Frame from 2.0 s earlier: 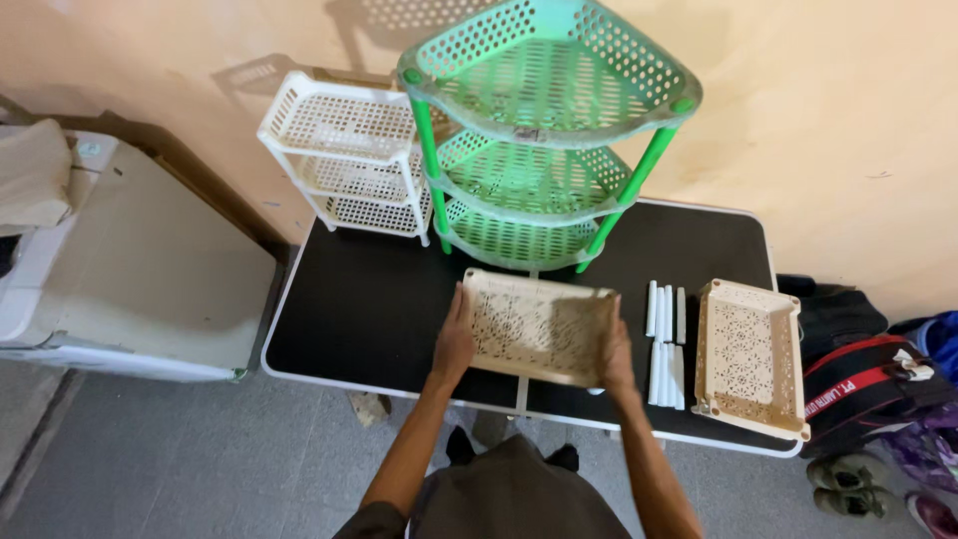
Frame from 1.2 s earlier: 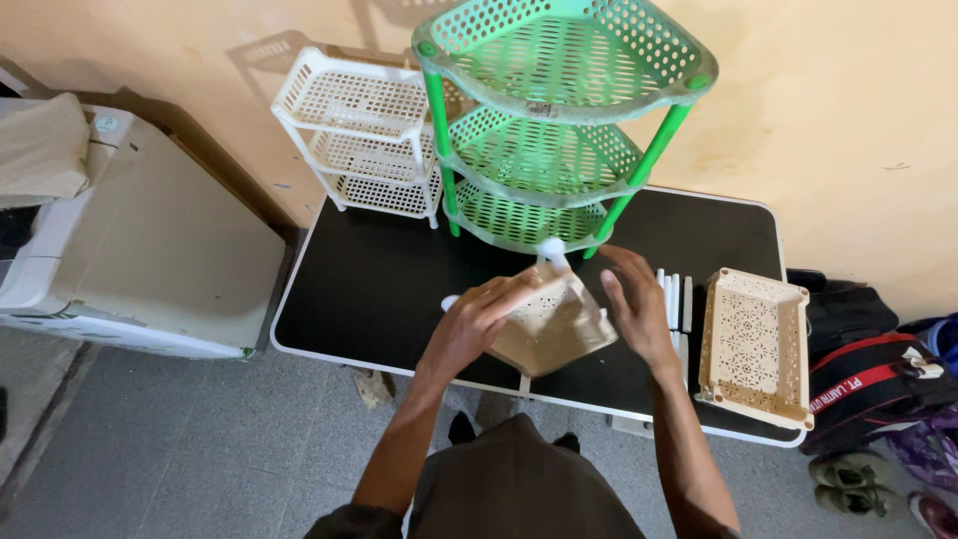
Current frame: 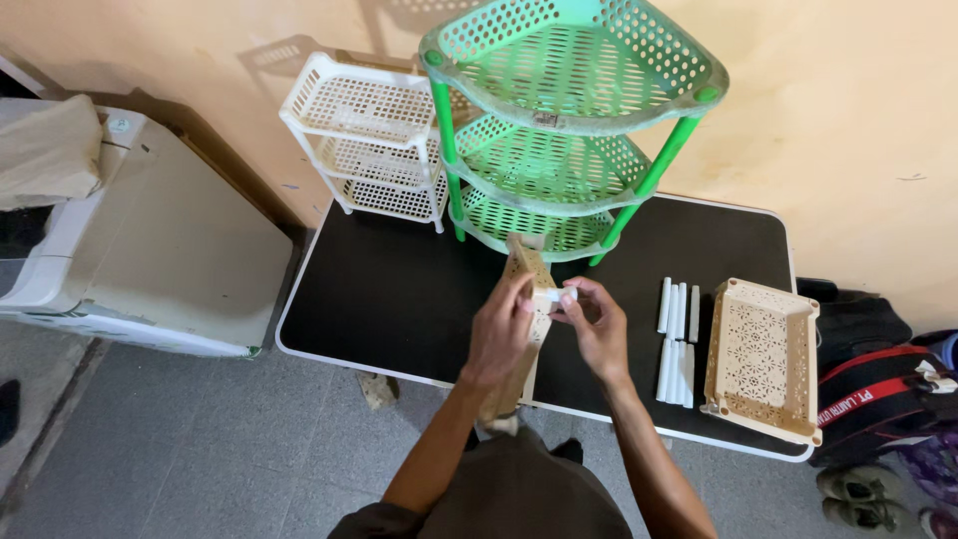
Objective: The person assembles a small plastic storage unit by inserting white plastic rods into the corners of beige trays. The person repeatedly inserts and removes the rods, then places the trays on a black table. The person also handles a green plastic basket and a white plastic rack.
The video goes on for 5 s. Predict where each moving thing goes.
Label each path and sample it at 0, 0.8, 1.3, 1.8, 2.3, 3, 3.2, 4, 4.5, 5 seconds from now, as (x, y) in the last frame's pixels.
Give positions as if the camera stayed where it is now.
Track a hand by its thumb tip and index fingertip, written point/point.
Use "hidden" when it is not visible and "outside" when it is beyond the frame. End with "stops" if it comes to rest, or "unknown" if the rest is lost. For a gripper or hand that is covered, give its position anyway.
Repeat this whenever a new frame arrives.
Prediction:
beige perforated tray: (518, 329) (515, 301) (488, 304) (475, 313) (489, 317) stops
short white plastic foot: (560, 298) (563, 291) (568, 296) (618, 292) (628, 297) (668, 298) (710, 298) (665, 289) (672, 290) (650, 293)
short white plastic foot: (504, 425) hidden hidden (412, 359) (422, 346) hidden hidden hidden hidden hidden
short white plastic foot: (534, 243) (555, 236) (552, 240) (550, 281) hidden hidden hidden hidden hidden hidden
left hand: (526, 299)/(528, 278) (526, 281)/(529, 272) (545, 307)/(537, 281) (546, 361)/(546, 337) (550, 372)/(546, 365) (636, 295)/(642, 279) (704, 295)/(713, 285) (672, 286)/(669, 280) (671, 294)/(671, 283) (557, 287)/(558, 278)
right hand: (566, 298)/(564, 285) (555, 297)/(563, 281) (561, 306)/(567, 287) (609, 298)/(615, 285) (620, 303)/(627, 288) (671, 302)/(671, 289) (712, 304)/(714, 293) (711, 326)/(713, 316) (701, 325)/(702, 315) (603, 299)/(605, 288)

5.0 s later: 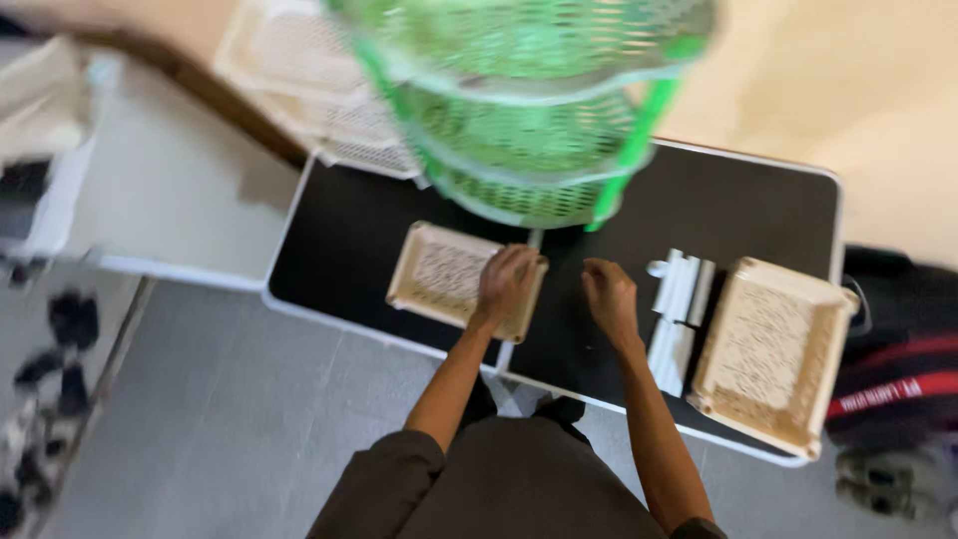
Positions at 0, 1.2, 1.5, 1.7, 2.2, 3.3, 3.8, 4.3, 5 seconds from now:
beige perforated tray: (464, 280) (527, 262) (526, 280) (537, 288) (518, 285) (438, 301) (435, 299) (412, 289) (424, 284)
short white plastic foot: hidden (420, 304) (415, 312) (418, 309) (441, 277) (468, 277) (466, 282) (495, 289) (696, 301)
short white plastic foot: hidden hidden hidden hidden (414, 292) (427, 390) (423, 391) (409, 375) (460, 368)
left hand: (532, 262)/(533, 253) (425, 263)/(424, 246) (429, 262)/(425, 254) (442, 253)/(431, 253) (434, 239)/(442, 249) (451, 287)/(451, 260) (444, 290)/(446, 264) (407, 279)/(403, 251) (426, 296)/(417, 276)
right hand: (586, 273)/(590, 261) (605, 275)/(619, 232) (567, 274)/(572, 246) (464, 325)/(466, 297) (493, 280)/(483, 267) (453, 286)/(454, 265) (453, 292)/(453, 268) (476, 296)/(484, 276) (689, 304)/(713, 292)

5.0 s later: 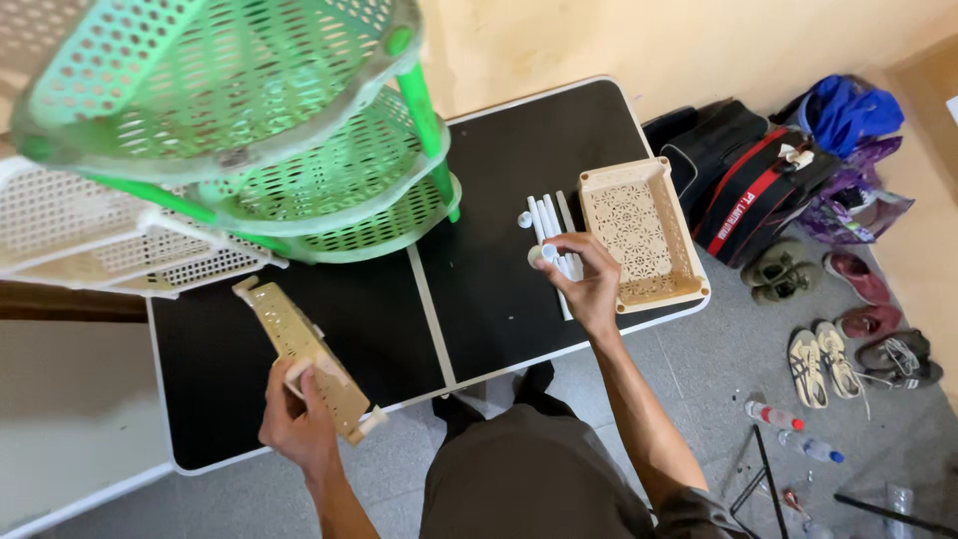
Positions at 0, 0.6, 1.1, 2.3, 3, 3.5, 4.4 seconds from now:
beige perforated tray: (304, 356) (321, 355) (326, 359) (335, 354) (370, 319) (391, 296) (355, 311)
short white plastic foot: (543, 256) (528, 240) (520, 247) (531, 242) stops
short white plastic foot: (373, 419) (407, 386) (414, 379) (336, 466) (296, 456) (317, 417) (306, 380)
short white plastic foot: (317, 331) (352, 298) (355, 295) hidden (450, 347) (462, 335) hidden
left hand: (306, 368)/(286, 353) (340, 363)/(322, 356) (348, 362)/(333, 353) (310, 388)/(286, 369) (211, 354)/(210, 323) (248, 347)/(254, 327) (278, 283)/(278, 277)
right hand: (538, 262)/(549, 243) (532, 231)/(539, 217) (520, 236)/(528, 225) (432, 260)/(431, 253) (392, 250)/(389, 236) (422, 227)/(420, 219) (300, 391)/(286, 372)

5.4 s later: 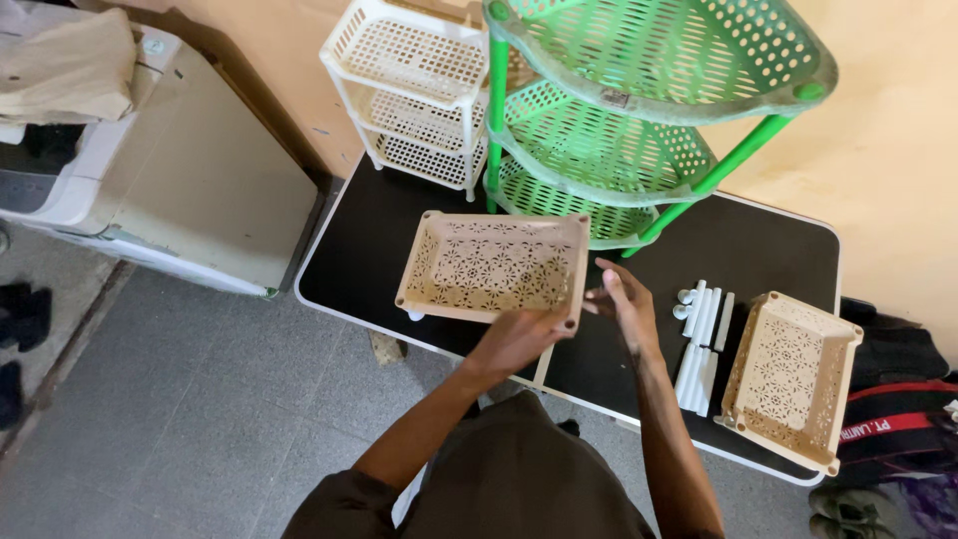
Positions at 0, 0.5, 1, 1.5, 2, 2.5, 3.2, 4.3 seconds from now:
beige perforated tray: (497, 269) (524, 292) (518, 296) stops
short white plastic foot: (597, 298) (608, 315) (595, 316) (646, 320) (741, 329) (725, 313) (722, 311) (682, 334)
short white plastic foot: (416, 314) (451, 312) (450, 315) hidden hidden hidden hidden hidden
left hand: (569, 337)/(570, 306) (578, 359)/(582, 340) (573, 355)/(571, 342) (608, 335)/(607, 314) (722, 336)/(733, 318) (707, 325)/(713, 311) (704, 323)/(707, 310) (502, 288)/(503, 278)
right hand: (609, 275)/(599, 265) (600, 308)/(594, 304) (584, 308)/(587, 303) (642, 313)/(635, 306) (729, 335)/(740, 324) (713, 321)/(722, 315) (708, 320)/(719, 314) (592, 306)/(598, 298)

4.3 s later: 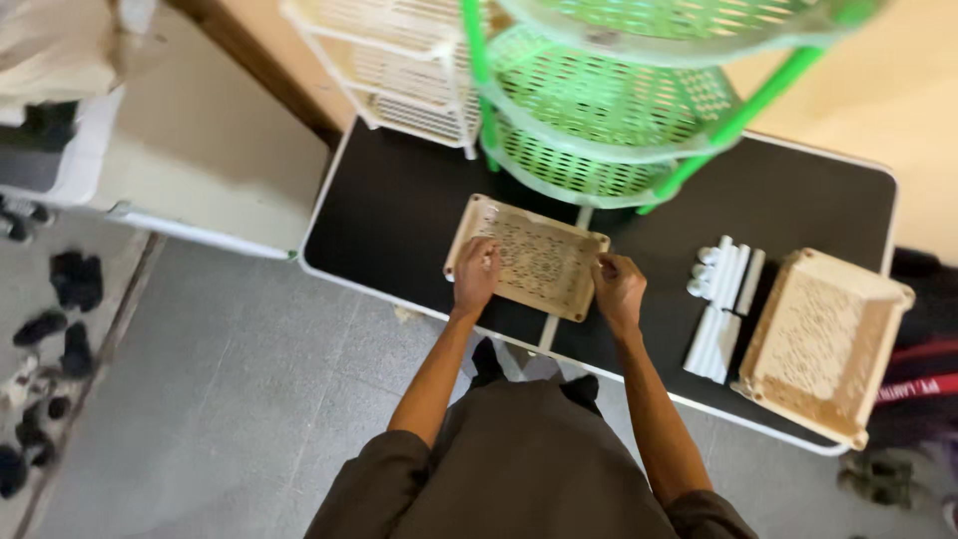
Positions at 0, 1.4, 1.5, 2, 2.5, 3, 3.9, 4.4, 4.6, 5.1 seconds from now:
beige perforated tray: (528, 258) (594, 238) (604, 250) (524, 275) (518, 279) (518, 286) (564, 261) (563, 253) (553, 258) (546, 258)
short white plastic foot: hidden (483, 296) (504, 303) (536, 261) (550, 250) (555, 261) (667, 308) (657, 293) (639, 285) (627, 283)
left hand: (496, 250)/(497, 240) (481, 249)/(502, 230) (487, 267)/(502, 252) (504, 240)/(494, 246) (517, 243)/(510, 247) (516, 245)/(515, 238) (493, 293)/(508, 291) (470, 268)/(486, 254) (473, 266)/(481, 246) (477, 255)/(474, 236)
right hand: (595, 264)/(601, 255) (683, 247)/(687, 221) (681, 253)/(679, 236) (641, 239)/(635, 232) (548, 251)/(561, 242) (540, 261)/(557, 252) (658, 255)/(645, 291) (637, 279)/(639, 278) (619, 270)/(628, 264) (607, 271)/(619, 271)

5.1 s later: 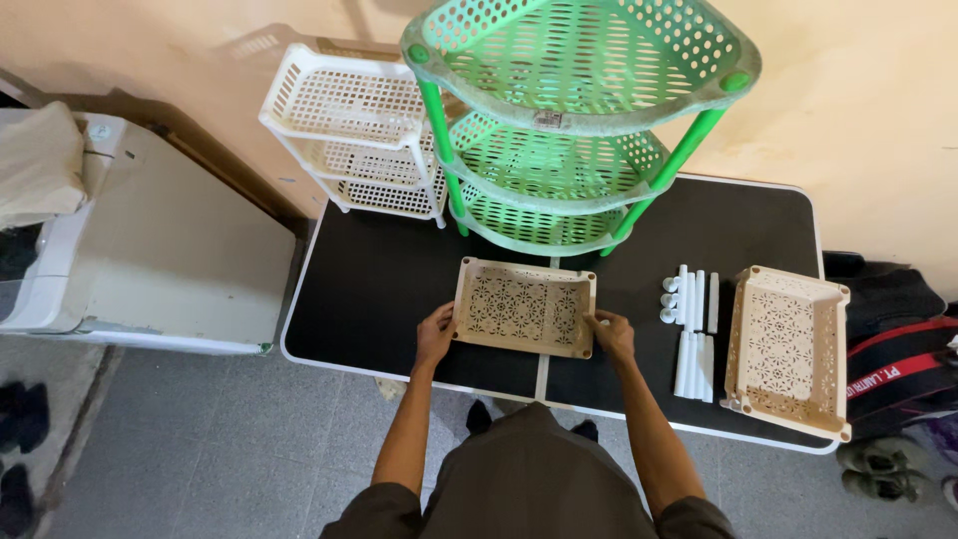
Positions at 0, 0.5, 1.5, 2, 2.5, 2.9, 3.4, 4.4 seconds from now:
short white plastic foot: (603, 322) (557, 266) (634, 281) (735, 327) (686, 326) (671, 321) (667, 329) (667, 329)
left hand: (460, 313)/(455, 296) (520, 277)/(522, 256) (646, 292)/(653, 267) (745, 333)/(755, 314) (697, 325)/(698, 311) (685, 318)/(683, 306) (672, 314)/(675, 301) (466, 295)/(461, 271)
right hand: (583, 313)/(594, 312) (566, 257)/(556, 244) (662, 289)/(656, 265) (757, 335)/(769, 315) (701, 322)/(708, 314) (686, 317)/(692, 310) (714, 309)/(727, 297) (583, 292)/(590, 274)

